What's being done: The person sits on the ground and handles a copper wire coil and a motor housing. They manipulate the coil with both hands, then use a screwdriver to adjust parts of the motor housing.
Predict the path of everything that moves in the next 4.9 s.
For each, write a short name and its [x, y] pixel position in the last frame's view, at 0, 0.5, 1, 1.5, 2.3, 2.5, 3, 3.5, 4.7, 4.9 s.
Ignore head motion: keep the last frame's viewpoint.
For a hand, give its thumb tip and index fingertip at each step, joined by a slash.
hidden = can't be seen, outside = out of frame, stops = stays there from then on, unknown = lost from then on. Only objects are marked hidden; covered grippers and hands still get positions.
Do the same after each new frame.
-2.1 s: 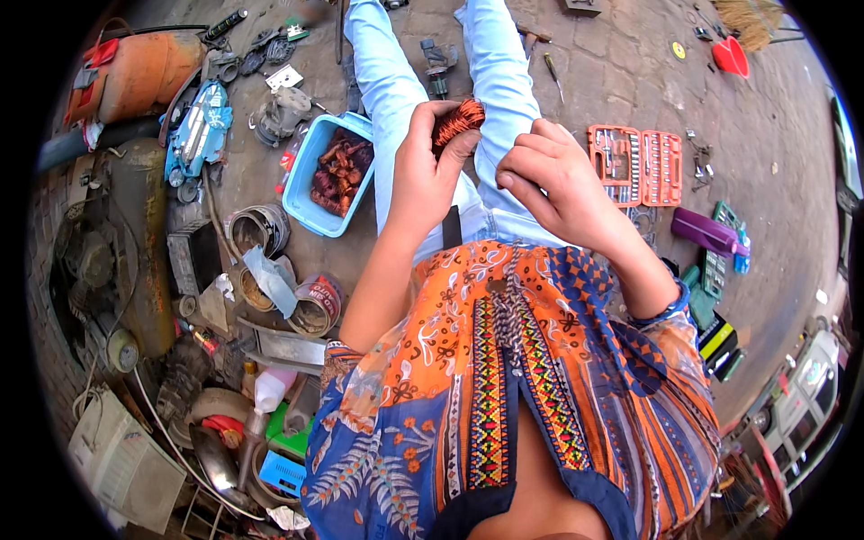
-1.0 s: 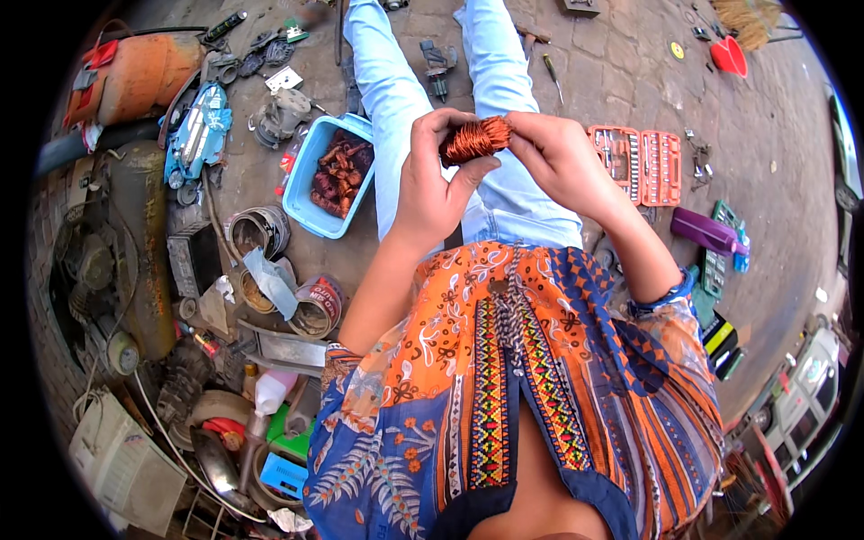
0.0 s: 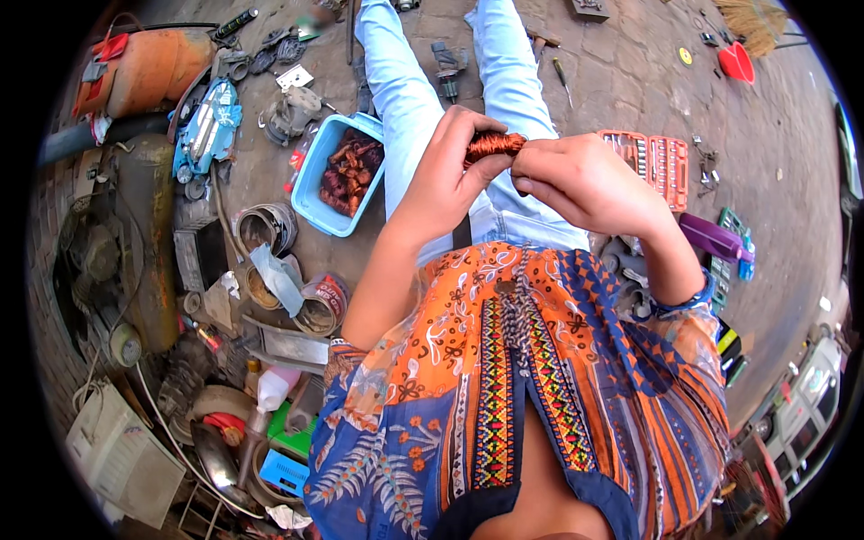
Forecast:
copper wire coil: [495, 146] [513, 167] [476, 126] [479, 125] [480, 115] [477, 114] [496, 127] [515, 163] [506, 141] [499, 141]
left hand: [508, 161]/[498, 130] [527, 191]/[518, 142] [449, 113]/[481, 104] [489, 143]/[481, 104] [492, 134]/[467, 96] [494, 140]/[476, 100] [497, 151]/[484, 103] [505, 185]/[507, 129] [501, 164]/[504, 122] [497, 168]/[489, 114]
right hand: [527, 187]/[534, 176] [515, 119]/[518, 118] [509, 153]/[512, 147] [515, 165]/[523, 158] [507, 156]/[519, 151] [522, 149]/[532, 145] [517, 136]/[515, 128] [532, 121]/[535, 122] [529, 132]/[534, 129] [521, 114]/[523, 118]

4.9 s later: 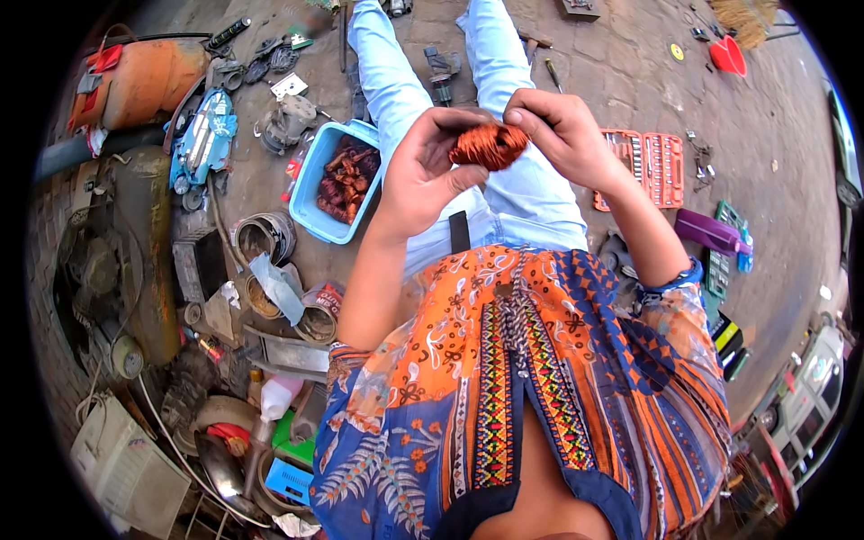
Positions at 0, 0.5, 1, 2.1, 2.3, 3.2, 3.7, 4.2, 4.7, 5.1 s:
copper wire coil: [489, 146] [497, 153] [475, 121] [489, 126] [473, 117] [485, 130] [476, 120] [500, 167] [489, 143] [477, 124]
left hand: [487, 173]/[477, 119] [492, 172]/[495, 131] [485, 144]/[473, 106] [491, 154]/[479, 105] [486, 138]/[464, 100] [489, 152]/[482, 112] [471, 141]/[464, 103] [492, 180]/[492, 135] [487, 162]/[484, 125] [480, 143]/[468, 111]
right hand: [509, 118]/[512, 122] [520, 117]/[526, 120] [503, 160]/[516, 154] [510, 105]/[509, 104] [506, 145]/[511, 144] [530, 130]/[537, 130] [504, 130]/[509, 132] [511, 122]/[518, 124] [511, 141]/[517, 144] [505, 160]/[510, 162]

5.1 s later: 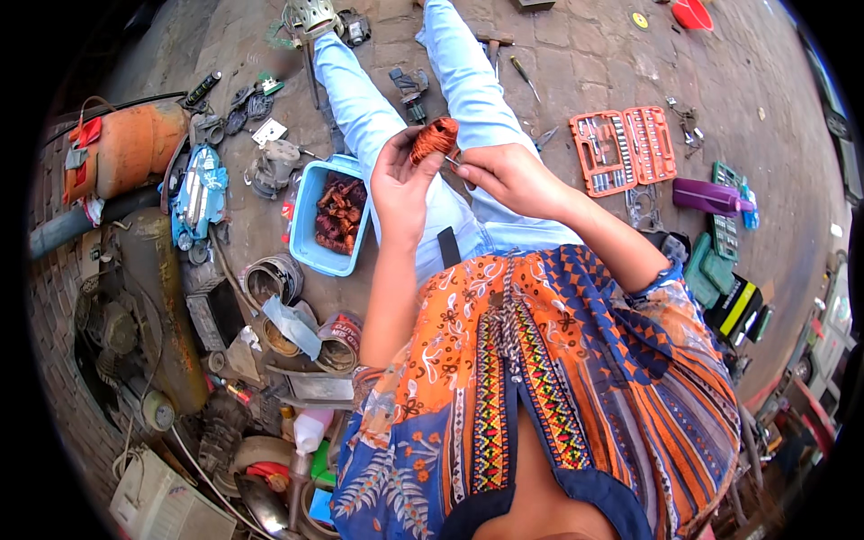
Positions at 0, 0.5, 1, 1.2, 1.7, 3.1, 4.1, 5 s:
copper wire coil: [435, 140] [464, 149] [497, 139] [539, 135] [537, 151] [480, 137] [488, 151] [491, 161]
left hand: [440, 159]/[424, 129] [453, 167]/[452, 135] [497, 171]/[486, 122] [521, 143]/[505, 21] [645, 336]/[776, 306] [486, 156]/[475, 118] [487, 168]/[476, 136] [494, 178]/[485, 145]
right hand: [467, 170]/[474, 171] [481, 129]/[473, 120] [493, 140]/[487, 130] [537, 133]/[524, 131] [540, 149]/[529, 147] [522, 173]/[517, 150] [522, 169]/[528, 167] [521, 177]/[528, 171]

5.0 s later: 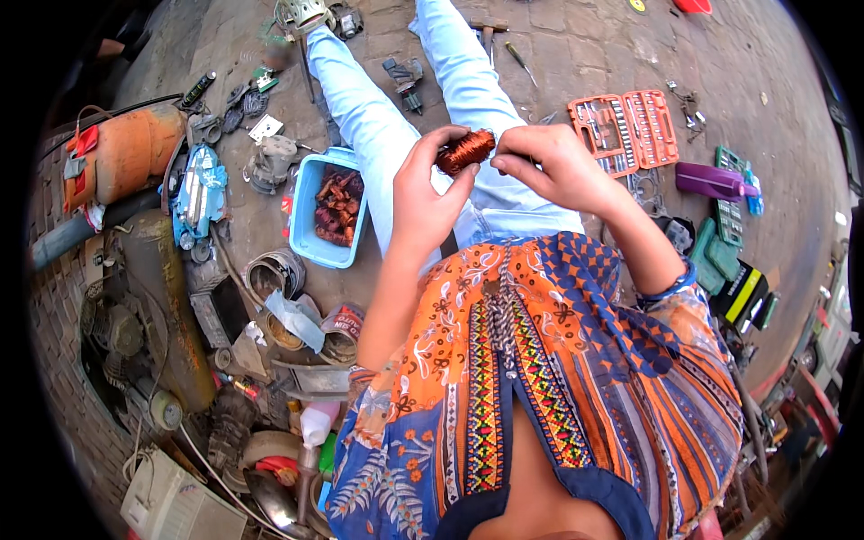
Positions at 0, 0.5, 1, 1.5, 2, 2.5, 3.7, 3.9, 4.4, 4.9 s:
copper wire coil: [466, 150] [444, 141] [482, 180] [447, 149] [469, 167] [466, 151] [465, 170] [460, 167] [461, 177] [473, 185]
left hand: [470, 168]/[459, 134] [445, 157]/[437, 130] [473, 189]/[471, 148] [455, 156]/[434, 134] [465, 183]/[459, 147] [472, 167]/[460, 138] [445, 178]/[464, 155] [450, 173]/[457, 151] [422, 172]/[466, 160] [434, 188]/[471, 165]
right hand: [497, 165]/[505, 158] [482, 162]/[488, 158] [479, 145]/[488, 144] [486, 169]/[490, 160] [480, 136]/[487, 135] [488, 168]/[500, 162] [490, 168]/[500, 171] [488, 177]/[499, 181] [485, 193]/[472, 140] [478, 214]/[457, 159]

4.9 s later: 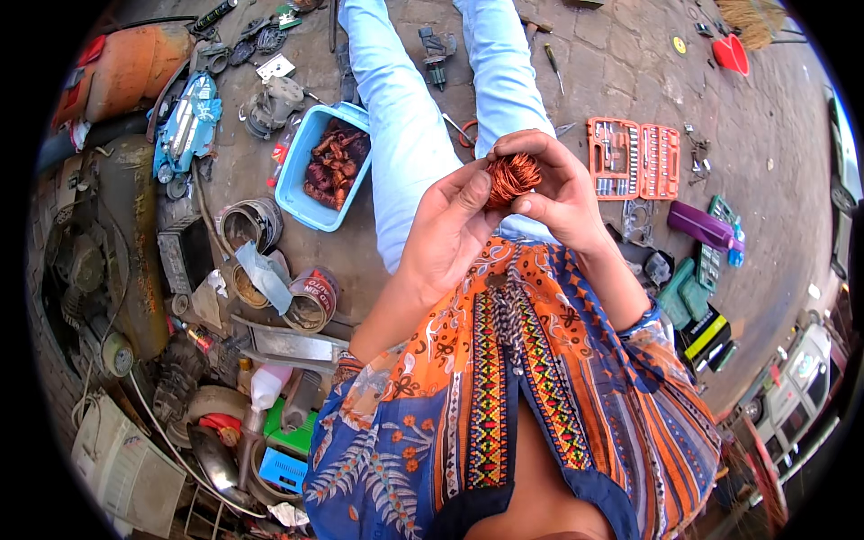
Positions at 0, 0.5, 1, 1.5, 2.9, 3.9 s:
copper wire coil: [512, 178] [475, 157] [420, 126] [411, 112] [394, 141] [388, 162]
gray metal motor housing with rotor: [436, 54] [436, 54] [436, 54] [460, 67] [678, 133] [551, 237]
left hand: [475, 170]/[511, 158] [446, 151]/[477, 144] [400, 131]/[416, 118] [390, 115]/[406, 101] [361, 187]/[376, 107] [329, 171]/[394, 135]
right hand: [512, 209]/[502, 148] [475, 173]/[470, 130] [452, 83]/[471, 80] [450, 92]/[469, 89] [679, 177]/[571, 148] [641, 188]/[556, 166]

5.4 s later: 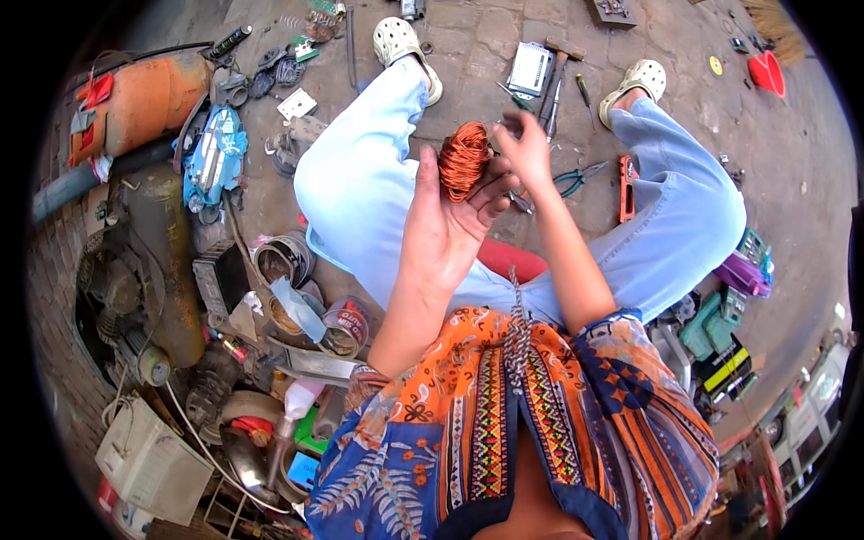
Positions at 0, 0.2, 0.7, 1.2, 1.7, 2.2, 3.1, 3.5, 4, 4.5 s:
copper wire coil: [464, 161] [446, 171] [445, 200] [450, 209] [464, 201] [459, 194] [456, 187] [458, 186] stops
left hand: [409, 155]/[474, 150] [393, 171]/[462, 154] [388, 202]/[456, 178] [397, 206]/[460, 184] [412, 202]/[464, 182] [416, 198]/[458, 175] [404, 178]/[460, 159] [411, 182]/[457, 159] [414, 182]/[457, 159] [415, 175]/[462, 156]
right hand: [497, 134]/[509, 121] [503, 146]/[509, 129] [475, 216]/[482, 202] [476, 224]/[485, 208] [488, 221]/[500, 210] [488, 217]/[491, 203] [484, 213]/[492, 194] [490, 208]/[492, 191] stops

